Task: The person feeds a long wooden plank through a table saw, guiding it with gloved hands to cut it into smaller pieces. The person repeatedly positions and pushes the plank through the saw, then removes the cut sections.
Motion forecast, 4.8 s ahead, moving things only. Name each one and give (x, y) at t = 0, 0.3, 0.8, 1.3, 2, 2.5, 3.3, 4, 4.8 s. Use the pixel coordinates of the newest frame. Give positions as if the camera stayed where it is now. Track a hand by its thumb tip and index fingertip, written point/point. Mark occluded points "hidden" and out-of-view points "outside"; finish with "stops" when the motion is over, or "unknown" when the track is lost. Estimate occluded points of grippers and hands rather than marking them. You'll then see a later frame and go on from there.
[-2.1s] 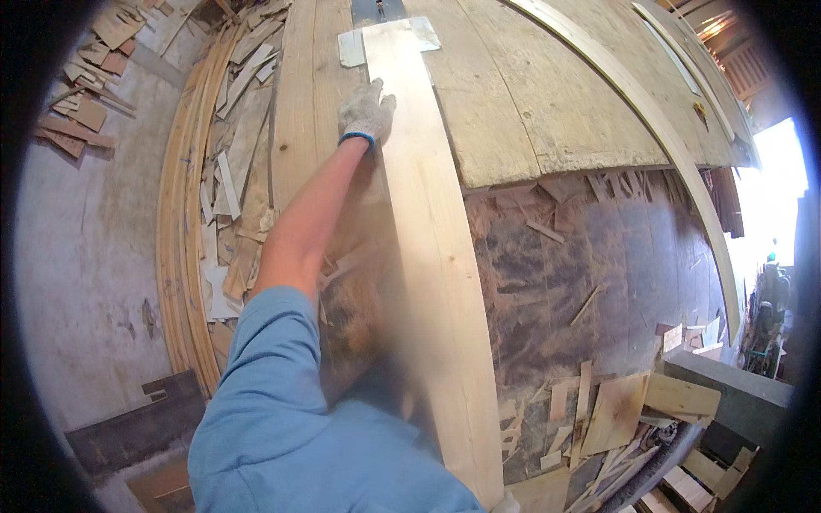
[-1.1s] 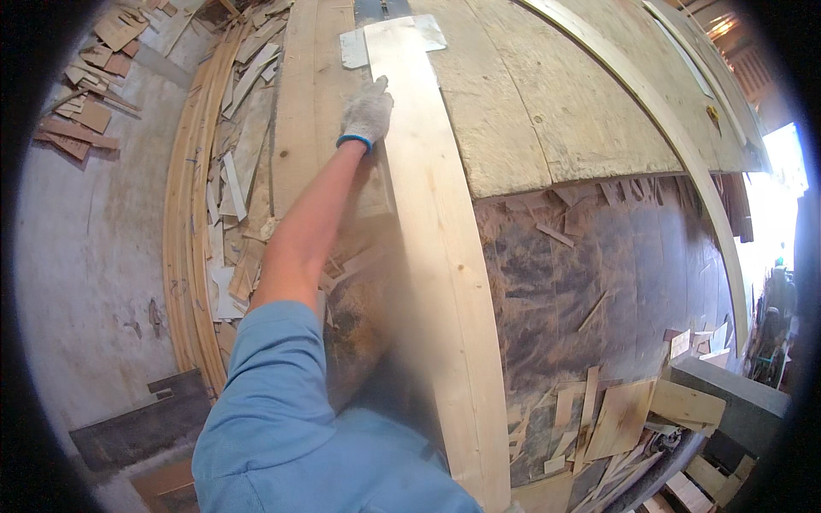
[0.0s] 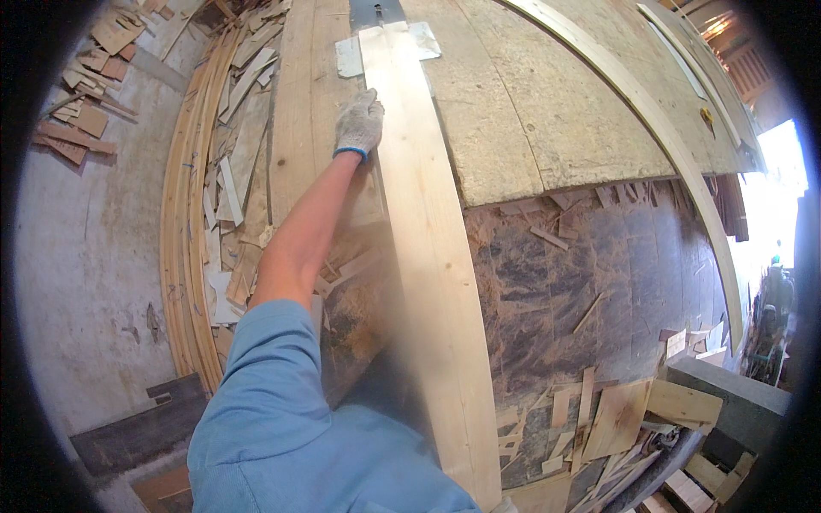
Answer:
long pale wooden plank: (431, 244) (432, 243) (437, 242) (435, 240) (435, 235) (437, 231) (436, 230) (433, 223) (433, 209)
right hand: (494, 505)/(497, 498) (497, 503)/(498, 496) (500, 495)/(496, 494) (504, 485)/(498, 489) (505, 472)/(504, 471) (500, 459)/(500, 459) (495, 441)/(497, 437) (496, 427)/(497, 428) (502, 411)/(500, 416)

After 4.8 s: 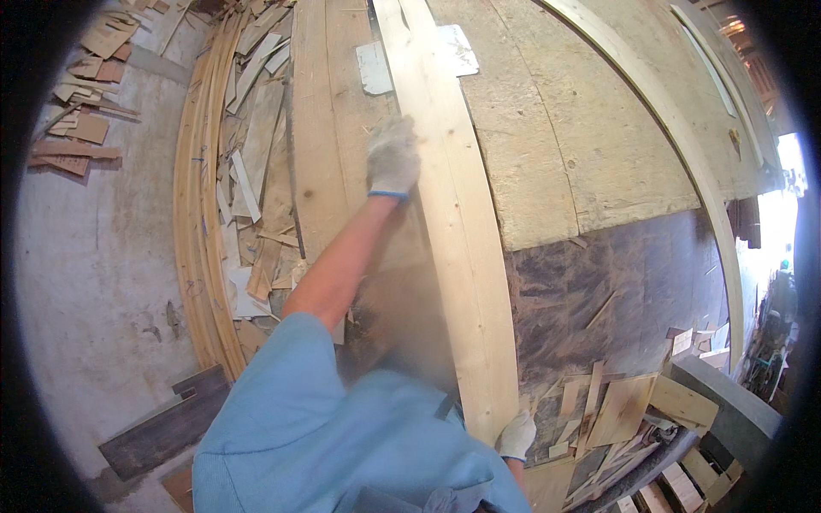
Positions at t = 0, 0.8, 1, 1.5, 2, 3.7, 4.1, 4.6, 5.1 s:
long pale wooden plank: (464, 237) (464, 228) stops
right hand: (518, 415)/(516, 418) (518, 399)/(515, 399) (517, 396)/(513, 398) (516, 386)/(516, 382) (514, 371)/(516, 367) (521, 402)/(524, 397) (517, 397)/(521, 389) (520, 371)/(519, 376) (517, 349)/(517, 351)

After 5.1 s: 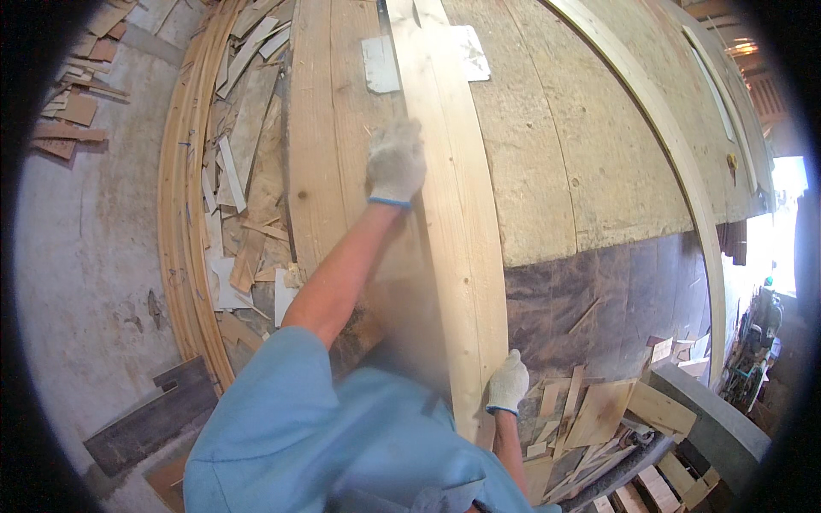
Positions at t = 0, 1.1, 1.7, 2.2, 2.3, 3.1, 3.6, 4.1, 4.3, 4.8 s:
right hand: (506, 358)/(506, 360) (506, 427)/(505, 427) (502, 418)/(505, 416) (507, 401)/(510, 399) (507, 398)/(510, 396) (505, 373)/(505, 377) (504, 354)/(505, 355) (505, 327)/(505, 332) (505, 318)/(502, 326) (502, 408)/(499, 409)

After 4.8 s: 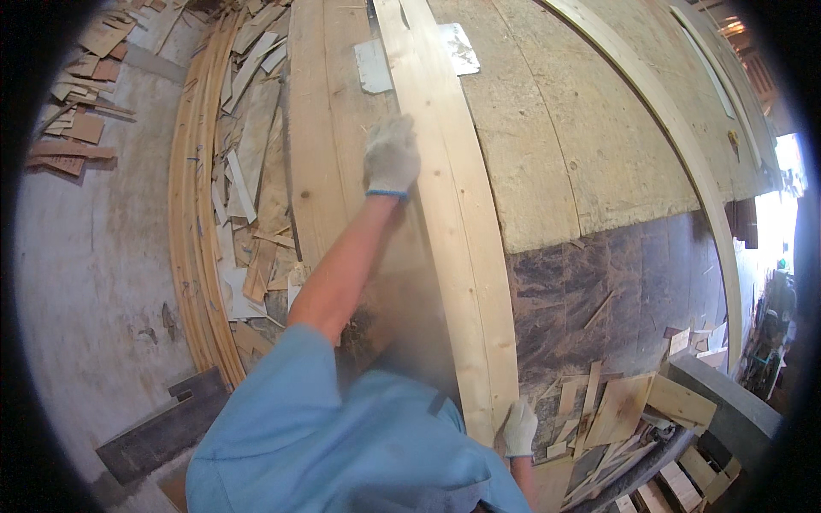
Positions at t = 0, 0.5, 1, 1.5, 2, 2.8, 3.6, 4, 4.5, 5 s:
long pale wooden plank: (464, 231) (461, 225) (462, 229) (461, 228) (460, 229) (461, 226) (461, 223) (461, 222) (462, 217) (463, 214)
right hand: (515, 404)/(512, 404) (513, 428)/(509, 434) (513, 421)/(510, 427) (511, 412)/(507, 418) (510, 401)/(508, 403) (511, 375)/(507, 382) (508, 352)/(508, 354) (507, 338)/(506, 338) (504, 311)/(504, 311) (508, 352)/(510, 352)

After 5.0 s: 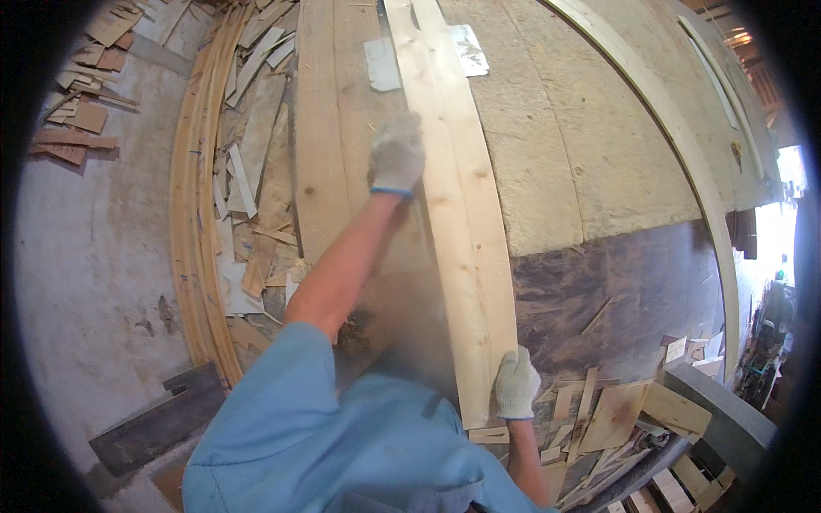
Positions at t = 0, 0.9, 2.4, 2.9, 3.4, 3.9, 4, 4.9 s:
long pale wooden plank: (466, 215) (463, 211) (456, 176) (451, 157) (446, 145) (449, 141) (449, 138) (443, 114)
left hand: (415, 131)/(418, 118) (412, 130)/(414, 117) (412, 130)/(414, 119) (450, 334)/(454, 302) (446, 318)/(451, 290) (441, 300)/(451, 271) (441, 295)/(449, 266) (433, 248)/(441, 217)
right hand: (507, 354)/(509, 355) (513, 384)/(509, 389) (508, 318)/(507, 313) (507, 292)/(514, 269) (499, 269)/(506, 247) (498, 251)/(503, 231) (496, 246)/(501, 226) (486, 200)/(500, 177)

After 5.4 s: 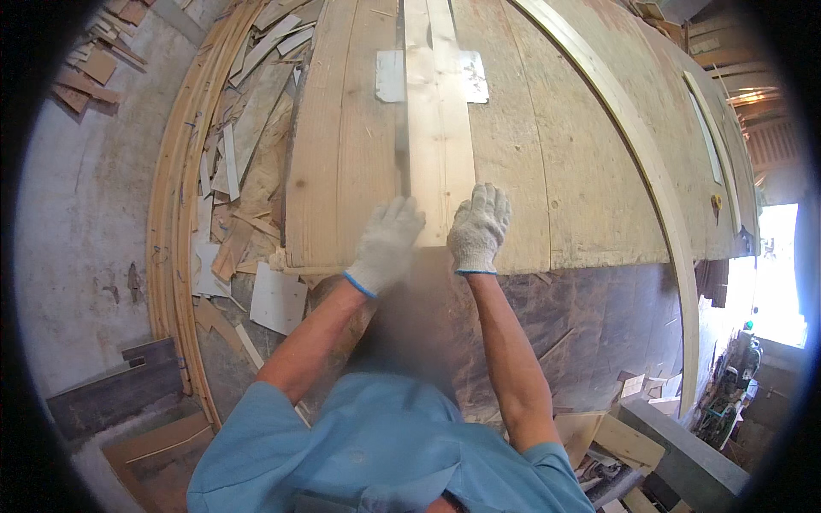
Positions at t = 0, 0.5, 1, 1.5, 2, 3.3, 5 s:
long pale wooden plank: (439, 123) (437, 116) (437, 106) (438, 101) (438, 100) (436, 97) (434, 77)
left hand: (407, 241)/(420, 213) (406, 222)/(420, 192) (405, 209)/(420, 178) (407, 203)/(420, 170) (408, 198)/(420, 167) (407, 188)/(418, 152) (409, 148)/(417, 118)
right hand: (467, 206)/(481, 186) (466, 185)/(479, 167) (466, 170)/(477, 155) (464, 161)/(476, 147) (464, 158)/(475, 144) (464, 157)/(474, 140) (463, 121)/(470, 108)

